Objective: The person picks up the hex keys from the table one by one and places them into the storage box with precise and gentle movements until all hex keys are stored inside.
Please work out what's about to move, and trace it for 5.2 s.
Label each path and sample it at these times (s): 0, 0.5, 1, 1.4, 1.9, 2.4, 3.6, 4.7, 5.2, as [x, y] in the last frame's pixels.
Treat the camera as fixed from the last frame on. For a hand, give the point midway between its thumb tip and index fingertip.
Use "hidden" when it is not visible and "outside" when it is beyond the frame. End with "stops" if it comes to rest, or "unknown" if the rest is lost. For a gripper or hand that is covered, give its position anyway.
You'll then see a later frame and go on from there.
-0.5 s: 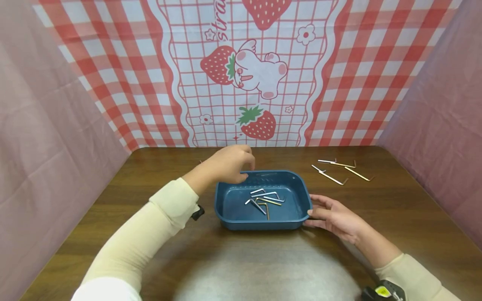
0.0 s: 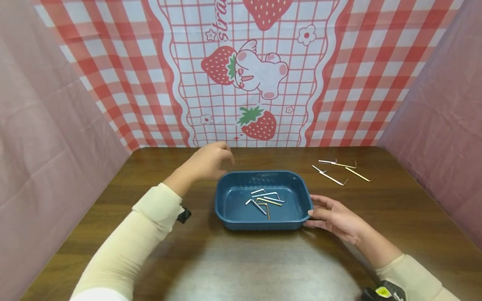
black hex key: [205, 173] [205, 173] [205, 173] [207, 176] hidden hidden [200, 171] [227, 169] [251, 180]
left hand: [235, 169] [219, 166] [211, 171] [209, 172] [206, 169] [203, 171] [206, 168] [235, 168] [257, 181]

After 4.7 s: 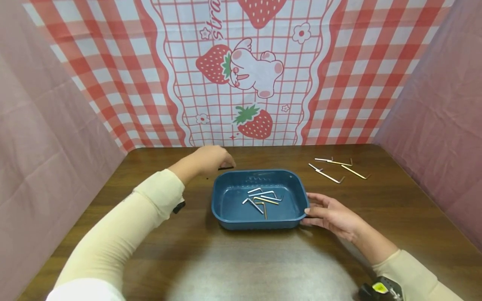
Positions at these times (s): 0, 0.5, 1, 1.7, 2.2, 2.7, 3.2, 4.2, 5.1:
black hex key: [223, 169] [248, 179] [264, 190] [270, 203] stops
left hand: [232, 167] [254, 180] [271, 189] [277, 199] [282, 199] [276, 189] [267, 174] [226, 159] [217, 162]

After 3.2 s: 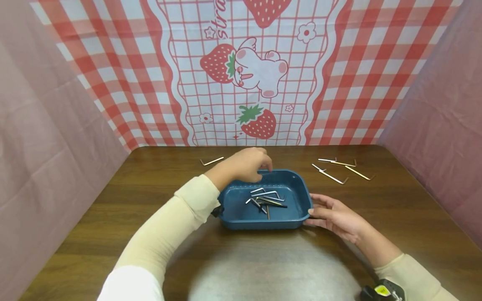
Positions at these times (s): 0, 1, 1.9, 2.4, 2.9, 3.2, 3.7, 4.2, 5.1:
long gold hex key: [213, 161] [213, 161] [213, 161] [217, 159] [215, 168] [214, 168] [211, 168] [208, 168] [205, 167]
left hand: [270, 174] [229, 159] [220, 161] [222, 162] [219, 168] [220, 169] [216, 169] stops

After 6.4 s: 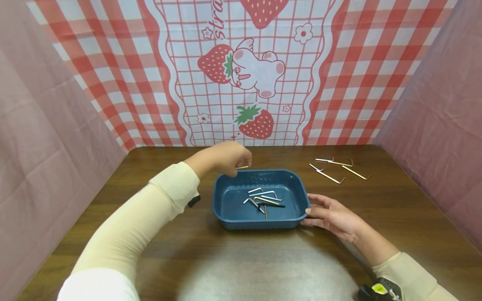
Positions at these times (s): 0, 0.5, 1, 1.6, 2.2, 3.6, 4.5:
long gold hex key: [240, 168] [255, 177] [260, 187] [244, 195] stops
left hand: [245, 168] [261, 177] [268, 186] [257, 193] [253, 188] [244, 168] [215, 178]
right hand: [309, 202] [309, 201] [309, 201] [309, 201] [309, 201] [326, 191] [324, 195]

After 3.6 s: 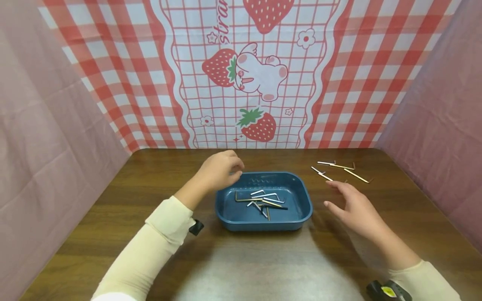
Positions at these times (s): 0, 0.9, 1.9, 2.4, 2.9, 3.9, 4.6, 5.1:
left hand: [247, 170] [218, 180] [213, 182] [219, 186] [224, 191] [223, 195] stops
right hand: [329, 193] [326, 197] [340, 195] [342, 193] [343, 189] [337, 181] [339, 180] [334, 179]

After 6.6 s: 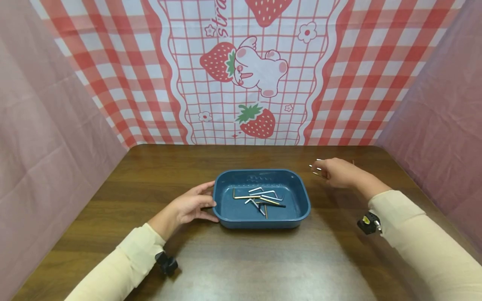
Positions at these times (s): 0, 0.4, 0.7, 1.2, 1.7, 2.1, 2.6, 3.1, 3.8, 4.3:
pale gold hex key: [319, 174] [316, 172] [308, 174] [290, 177] [268, 182] [253, 187] [253, 198] [248, 199] stops
right hand: [322, 176] [320, 172] [313, 176] [294, 178] [272, 182] [257, 186] [258, 190] [255, 192] [264, 188] [279, 185]

